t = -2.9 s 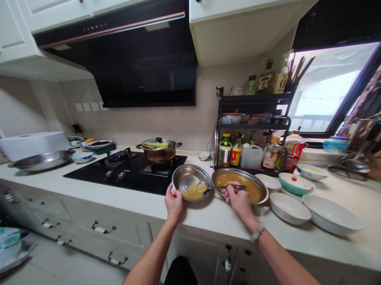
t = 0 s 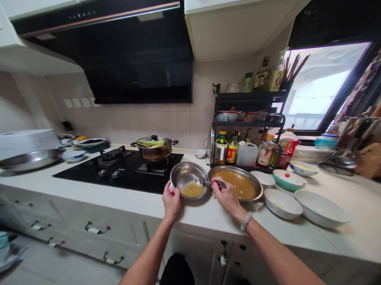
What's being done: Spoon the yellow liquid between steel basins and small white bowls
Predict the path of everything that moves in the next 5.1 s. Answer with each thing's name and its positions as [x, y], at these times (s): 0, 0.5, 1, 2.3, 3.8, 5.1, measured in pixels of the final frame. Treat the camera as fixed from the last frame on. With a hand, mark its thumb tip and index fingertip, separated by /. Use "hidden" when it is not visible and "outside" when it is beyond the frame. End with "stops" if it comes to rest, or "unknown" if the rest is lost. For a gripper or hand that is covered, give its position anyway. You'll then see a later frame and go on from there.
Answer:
steel ladle with dark handle: [211, 183] [216, 182] [238, 177] [212, 185] [224, 183] [242, 180]
right hand: [213, 182]/[211, 182] [224, 176]/[225, 178] [249, 173]/[249, 174] [221, 178]/[220, 181] [234, 190]/[229, 185] [254, 177]/[252, 178]

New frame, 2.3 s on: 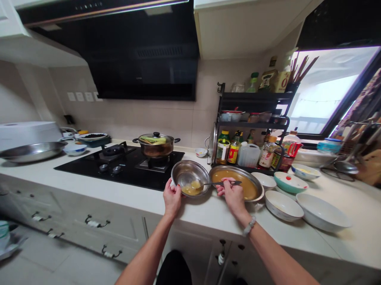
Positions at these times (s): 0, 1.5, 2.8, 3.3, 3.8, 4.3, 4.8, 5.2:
steel ladle with dark handle: [213, 184] [226, 183] [244, 180] [245, 182] [214, 191] [217, 186] [235, 180] [250, 184]
right hand: [223, 177]/[221, 180] [236, 190]/[231, 185] [256, 178]/[254, 179] [253, 193]/[247, 188] [221, 189]/[218, 189] [228, 182]/[227, 184] [249, 177]/[248, 178] [258, 193]/[254, 188]

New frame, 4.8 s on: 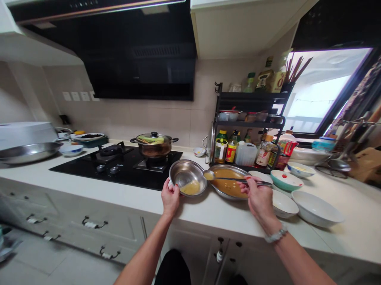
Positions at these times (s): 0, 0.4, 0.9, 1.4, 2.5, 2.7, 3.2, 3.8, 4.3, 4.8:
steel ladle with dark handle: [232, 179] [247, 183] [213, 187] [212, 189] [247, 178] [248, 178] [212, 187] [212, 190] [221, 185] [246, 180]
right hand: [245, 175]/[245, 177] [254, 191]/[250, 186] [223, 192]/[219, 189] [223, 183]/[222, 186] [257, 179]/[256, 178] [256, 188]/[252, 183] [217, 194]/[213, 190] [222, 184]/[221, 187] [233, 180]/[232, 183] [256, 183]/[254, 180]

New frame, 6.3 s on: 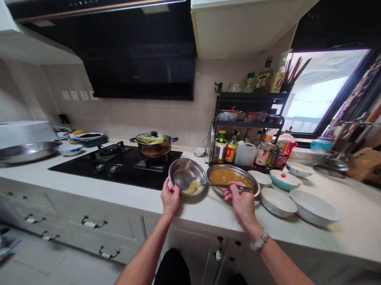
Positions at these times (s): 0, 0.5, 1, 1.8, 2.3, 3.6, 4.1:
steel ladle with dark handle: [218, 185] [243, 179] [226, 183] [210, 190] [229, 180] [208, 188] [209, 188]
right hand: [230, 181]/[230, 183] [254, 181]/[253, 180] [236, 196]/[231, 190] [221, 184]/[221, 187] [241, 178]/[242, 178] [211, 195]/[207, 193] [220, 180]/[220, 184]

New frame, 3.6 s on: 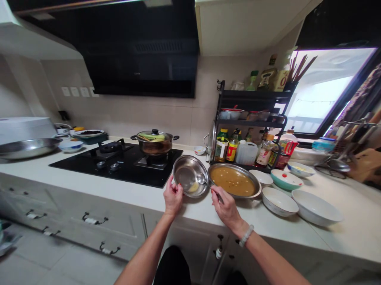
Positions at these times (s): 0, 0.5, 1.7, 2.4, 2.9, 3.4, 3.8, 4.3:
steel ladle with dark handle: [210, 187] [211, 186] [249, 187] [255, 184] [229, 175] [227, 174] [243, 183] [244, 176]
right hand: [213, 194]/[209, 191] [222, 179]/[222, 183] [257, 191]/[253, 188] [267, 180]/[268, 183] [241, 170]/[241, 173] [236, 184]/[232, 179] [254, 182]/[253, 182] [256, 173]/[258, 175]

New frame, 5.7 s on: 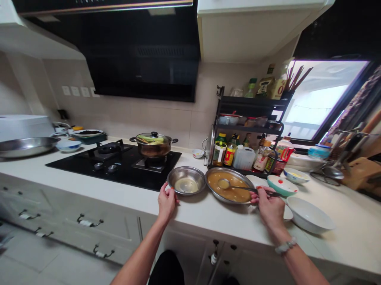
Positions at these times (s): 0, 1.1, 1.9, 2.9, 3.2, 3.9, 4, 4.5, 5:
steel ladle with dark handle: [244, 188] [212, 180] [245, 188] [213, 179] [221, 180] [244, 190] [244, 190] [230, 180] [217, 180]
right hand: [256, 184]/[258, 187] [221, 189]/[217, 186] [257, 185]/[259, 187] [220, 182]/[218, 180] [230, 193]/[225, 188] [258, 187]/[261, 188] [258, 186]/[261, 188] [241, 176]/[242, 177] [224, 192]/[220, 188]

